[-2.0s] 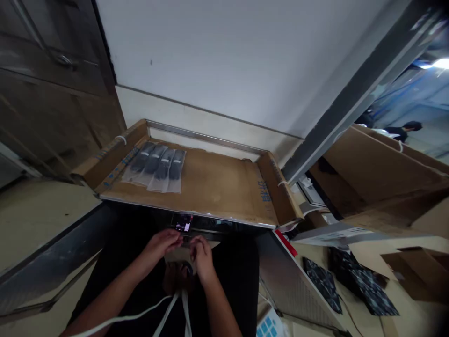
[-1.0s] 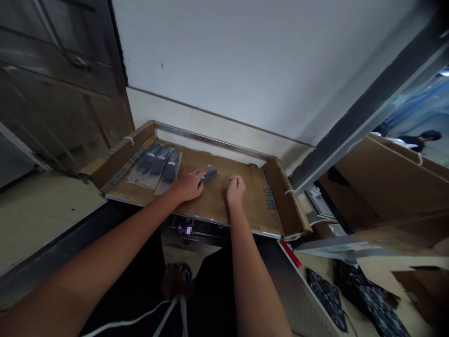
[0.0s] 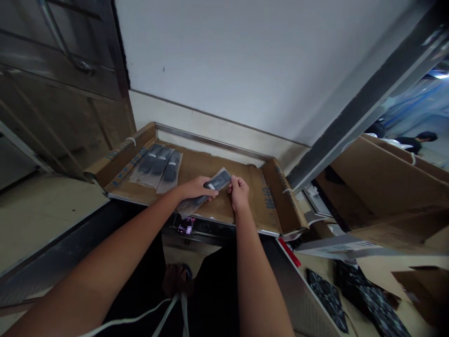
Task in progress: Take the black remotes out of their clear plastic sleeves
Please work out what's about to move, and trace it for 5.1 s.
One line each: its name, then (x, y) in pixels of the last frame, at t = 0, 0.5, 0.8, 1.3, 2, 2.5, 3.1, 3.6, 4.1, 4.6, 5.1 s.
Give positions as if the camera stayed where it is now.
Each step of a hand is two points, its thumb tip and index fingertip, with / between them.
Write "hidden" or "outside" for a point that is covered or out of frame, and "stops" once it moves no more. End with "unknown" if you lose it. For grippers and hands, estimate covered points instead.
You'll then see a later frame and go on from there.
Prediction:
black remote: (211, 186) (217, 186) (227, 186) (226, 186) (220, 174) (205, 167) (209, 166) stops
clear plastic sleeve: (206, 192) (210, 192) (221, 189) (221, 190) (217, 178) (209, 164) (301, 137) (242, 197) (240, 202) (241, 204) (241, 198)
left hand: (220, 195)/(217, 193) (219, 194)/(218, 190) (219, 196)/(219, 189) (218, 197)/(217, 192) (215, 195)/(216, 185) (214, 190)/(212, 184) (213, 182)/(208, 182) stops
right hand: (232, 175)/(231, 185) (240, 178)/(237, 184) (248, 181)/(245, 186) (249, 179)/(244, 182) (240, 157)/(236, 159) (219, 132)/(217, 140) (344, 126)/(313, 119) (253, 171)/(259, 170) (232, 178)/(243, 174) (224, 181)/(234, 171) (233, 170)/(240, 165)

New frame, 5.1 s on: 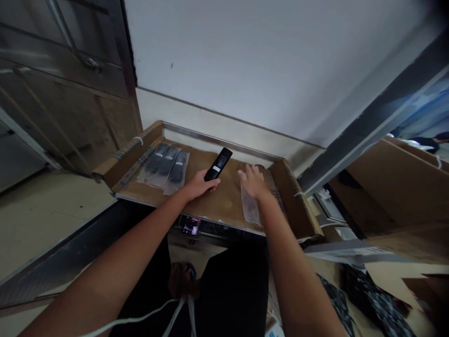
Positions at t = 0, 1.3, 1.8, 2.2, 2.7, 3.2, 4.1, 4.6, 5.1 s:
black remote: (218, 166) (257, 168) (271, 187) (271, 187) (274, 192) stops
clear plastic sleeve: (249, 200) (249, 195) (249, 195) (249, 195) (215, 184) (204, 182) stops
black remote: (178, 167) (178, 167) (178, 167) (178, 167) (178, 167) (179, 169) (210, 194) (200, 205) (183, 222)
clear plastic sleeve: (177, 172) (177, 172) (177, 172) (177, 172) (177, 172) (178, 176) (201, 208) (201, 205) (188, 202)
left hand: (222, 181)/(216, 180) (218, 178)/(218, 183) (219, 182)/(218, 184) (219, 180)/(217, 184) (213, 174)/(212, 177) (190, 167)/(185, 157) (222, 196)/(221, 188) (205, 240)/(205, 225) (194, 249)/(192, 242)
right hand: (241, 172)/(249, 166) (249, 174)/(256, 170) (270, 189)/(269, 185) (264, 187)/(262, 183) (217, 178)/(217, 173) (229, 177)/(224, 177) (235, 178)/(227, 186) (219, 181)/(206, 183) (201, 181)/(187, 180)

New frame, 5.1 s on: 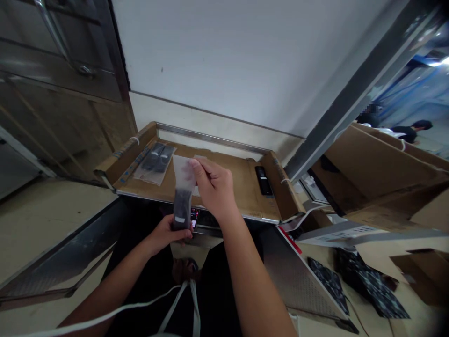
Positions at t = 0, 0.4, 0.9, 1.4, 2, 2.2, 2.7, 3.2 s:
black remote: (182, 211) (165, 227) (174, 230) stops
clear plastic sleeve: (184, 187) (231, 169) (236, 186) (233, 192) (228, 185) (219, 181) (218, 178) (208, 174)
left hand: (193, 232)/(191, 228) (177, 241)/(173, 242) (182, 246)/(176, 248) stops
right hand: (192, 164)/(181, 166) (263, 140)/(252, 144) (242, 163)/(250, 158) (226, 174)/(238, 167) (216, 169)/(226, 162) (205, 163)/(211, 156) (214, 180)/(220, 172) (215, 171)/(215, 167)

